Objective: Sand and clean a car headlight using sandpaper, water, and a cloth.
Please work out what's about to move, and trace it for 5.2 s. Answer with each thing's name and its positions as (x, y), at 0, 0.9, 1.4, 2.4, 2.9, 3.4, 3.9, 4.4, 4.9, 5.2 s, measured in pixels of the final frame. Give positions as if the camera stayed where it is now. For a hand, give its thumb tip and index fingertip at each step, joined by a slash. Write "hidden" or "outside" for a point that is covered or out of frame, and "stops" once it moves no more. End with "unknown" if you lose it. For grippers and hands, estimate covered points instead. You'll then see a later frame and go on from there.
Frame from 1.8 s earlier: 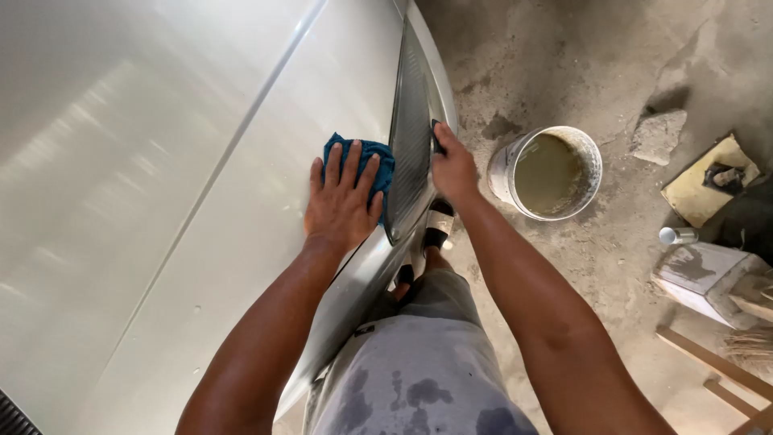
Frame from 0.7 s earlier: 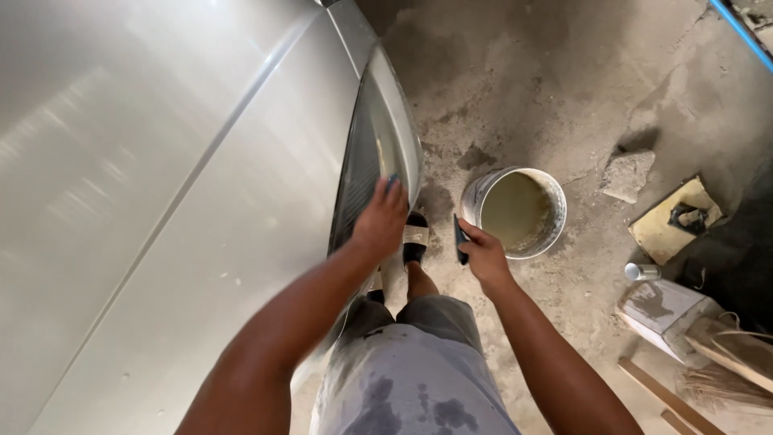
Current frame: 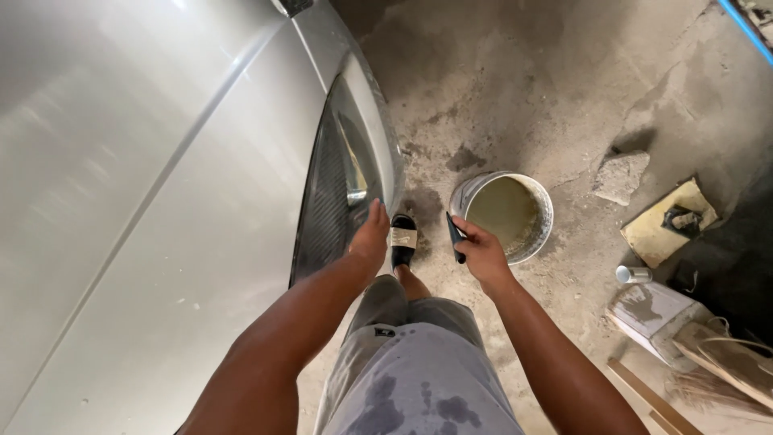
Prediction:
blue cloth: hidden (293, 219) (301, 200) (296, 155) stops
dark folded sandpaper: (457, 238) (425, 233) (335, 275) (345, 241) (352, 203) (350, 164) (358, 152) (369, 161) (378, 162) (356, 191)
left hand: (363, 246)/(373, 228) (307, 246)/(310, 210) (308, 226)/(313, 191) (313, 181)/(313, 144) stops
right hand: (457, 244)/(453, 218) (428, 242)/(429, 215) (336, 295)/(333, 271) (349, 265)/(339, 234) (355, 239)/(345, 206) (357, 187)/(348, 152) (362, 165)/(358, 136) (372, 172)/(369, 149) (381, 180)/(375, 157) (363, 211)/(353, 182)

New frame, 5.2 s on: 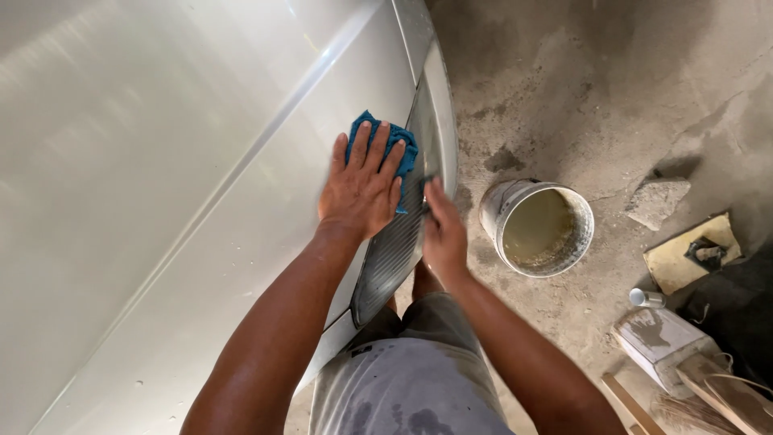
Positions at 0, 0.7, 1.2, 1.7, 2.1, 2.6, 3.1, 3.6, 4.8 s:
blue cloth: (384, 149) (384, 150) (383, 149) (384, 149) (385, 150) (384, 150) (383, 149) (384, 151) (435, 221)
dark folded sandpaper: (429, 193) (434, 118) (427, 122) (425, 147) (425, 178) (426, 174) (423, 171) (426, 179) (492, 236)
left hand: (398, 180)/(399, 140) (398, 181)/(399, 141) (398, 181)/(398, 141) (399, 181)/(400, 141) (398, 181)/(399, 140) (399, 180)/(399, 140) (399, 180)/(399, 140) (398, 181)/(399, 141) (416, 271)/(428, 245)
right hand: (431, 215)/(428, 184) (437, 133)/(431, 104) (431, 138)/(427, 106) (430, 165)/(426, 132) (427, 211)/(418, 175) (431, 201)/(424, 165) (427, 205)/(417, 168) (430, 212)/(421, 175) (495, 247)/(489, 218)

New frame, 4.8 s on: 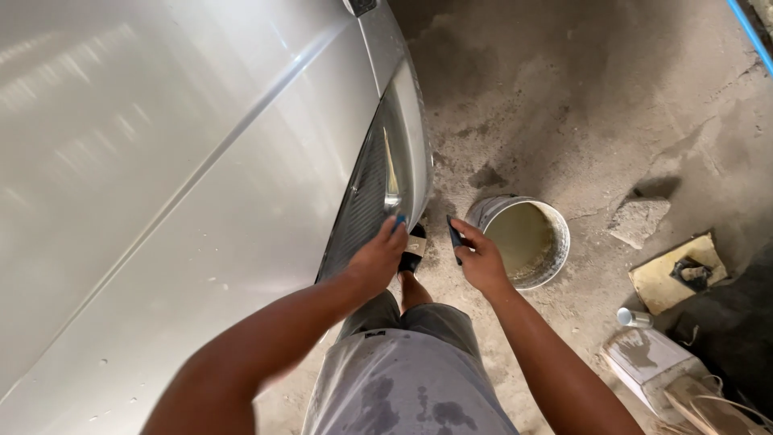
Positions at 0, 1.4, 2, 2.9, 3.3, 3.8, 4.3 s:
blue cloth: (399, 222) (297, 192) stops
dark folded sandpaper: (455, 239) (369, 197) (355, 240) (377, 216) (346, 271) (357, 254) (374, 192)
left hand: (379, 269)/(393, 245) (310, 220)/(311, 182) stops
right hand: (458, 250)/(453, 222) (366, 229)/(359, 192) (353, 267)/(350, 231) (376, 243)/(370, 211) (351, 301)/(340, 273) (362, 281)/(355, 251) (371, 222)/(368, 188)

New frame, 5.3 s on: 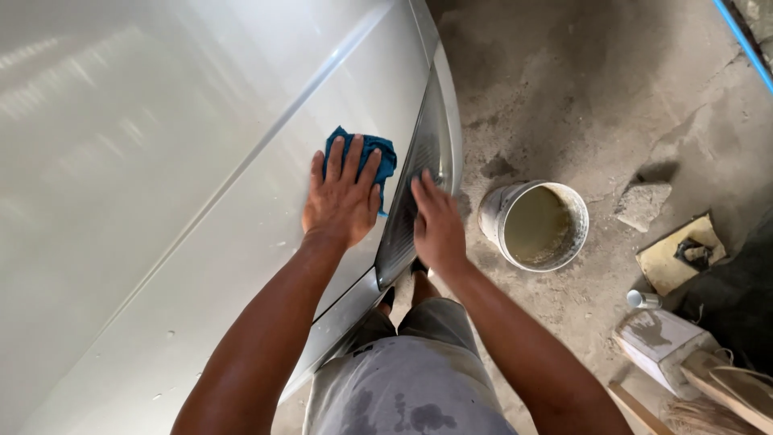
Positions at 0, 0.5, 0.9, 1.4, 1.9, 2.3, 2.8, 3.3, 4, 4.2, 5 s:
blue cloth: (362, 160) (353, 172) (351, 173) (353, 177) (354, 179) (346, 172) (409, 107) (409, 195) (412, 229) (447, 251) (544, 214)
dark folded sandpaper: (422, 184) (416, 206) (434, 116) (437, 112) (437, 154) (437, 188) (522, 250) (506, 249) (519, 326) (550, 355) (643, 363)
left hand: (377, 189)/(375, 149) (376, 190)/(375, 152) (376, 189)/(375, 151) (377, 190)/(376, 153) (378, 190)/(377, 151) (379, 190)/(377, 150) (449, 135)/(448, 97) (423, 248)/(445, 217) (435, 287)/(440, 274) (488, 315)/(492, 306) (589, 314)/(572, 301)
right hand: (420, 218)/(415, 179) (419, 235)/(416, 197) (436, 141)/(434, 105) (441, 126)/(436, 96) (436, 179)/(433, 146) (438, 217)/(433, 182) (523, 268)/(520, 239) (508, 265)/(504, 237) (542, 342)/(531, 309) (575, 367)/(565, 338) (651, 369)/(650, 351)

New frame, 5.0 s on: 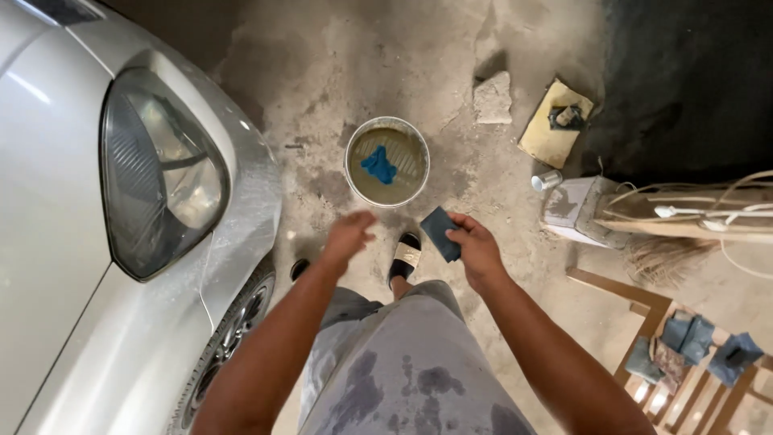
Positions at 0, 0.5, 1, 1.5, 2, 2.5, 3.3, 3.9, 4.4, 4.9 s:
blue cloth: (379, 164) (379, 164) (379, 164) (401, 171) (386, 166) (385, 178) (418, 141) (418, 87) (426, 76) (433, 98)
dark folded sandpaper: (442, 233) (397, 221) (376, 203) (377, 205) (376, 206) (364, 206) (392, 168) (415, 140) (417, 127) (412, 126)
left hand: (370, 216)/(370, 214) (396, 215)/(400, 214) (374, 199)/(373, 198) (375, 202)/(375, 199) (374, 203)/(372, 199) (363, 203)/(364, 200) (396, 158)/(400, 153) (413, 120)/(421, 111) (416, 114)/(423, 105) (408, 116)/(410, 110)
right hand: (448, 234)/(445, 220) (405, 217)/(404, 207) (392, 181)/(396, 168) (396, 194)/(395, 184) (406, 182)/(401, 171) (397, 187)/(391, 177) (425, 119)/(421, 130) (409, 63)/(423, 80) (411, 58)/(428, 79) (426, 91)/(427, 73)

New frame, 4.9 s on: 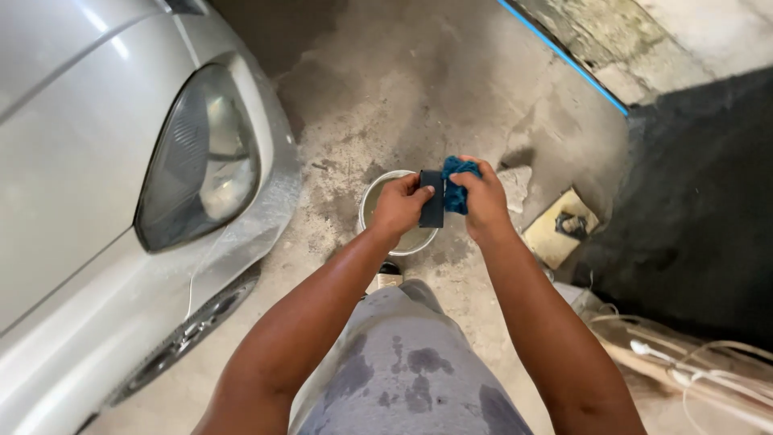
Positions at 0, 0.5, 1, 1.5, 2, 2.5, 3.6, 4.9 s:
blue cloth: (458, 184) (354, 178) (202, 126) (173, 159) (142, 193) (181, 102) (111, 99) (134, 111)
dark folded sandpaper: (430, 199) (325, 205) (181, 225) (115, 230) (99, 227) (171, 208) (163, 210) (194, 171)
left hand: (430, 189)/(433, 184) (319, 199)/(321, 192) (168, 220)/(170, 215) (103, 227)/(107, 219) (89, 228)/(90, 218) (165, 212)/(144, 221) (186, 197)/(153, 189) (212, 184)/(177, 171)
right hand: (453, 175)/(458, 159) (357, 166)/(353, 151) (201, 134)/(198, 109) (175, 172)/(175, 137) (173, 242)/(132, 224) (228, 120)/(185, 117) (127, 119)/(89, 96) (152, 130)/(117, 112)

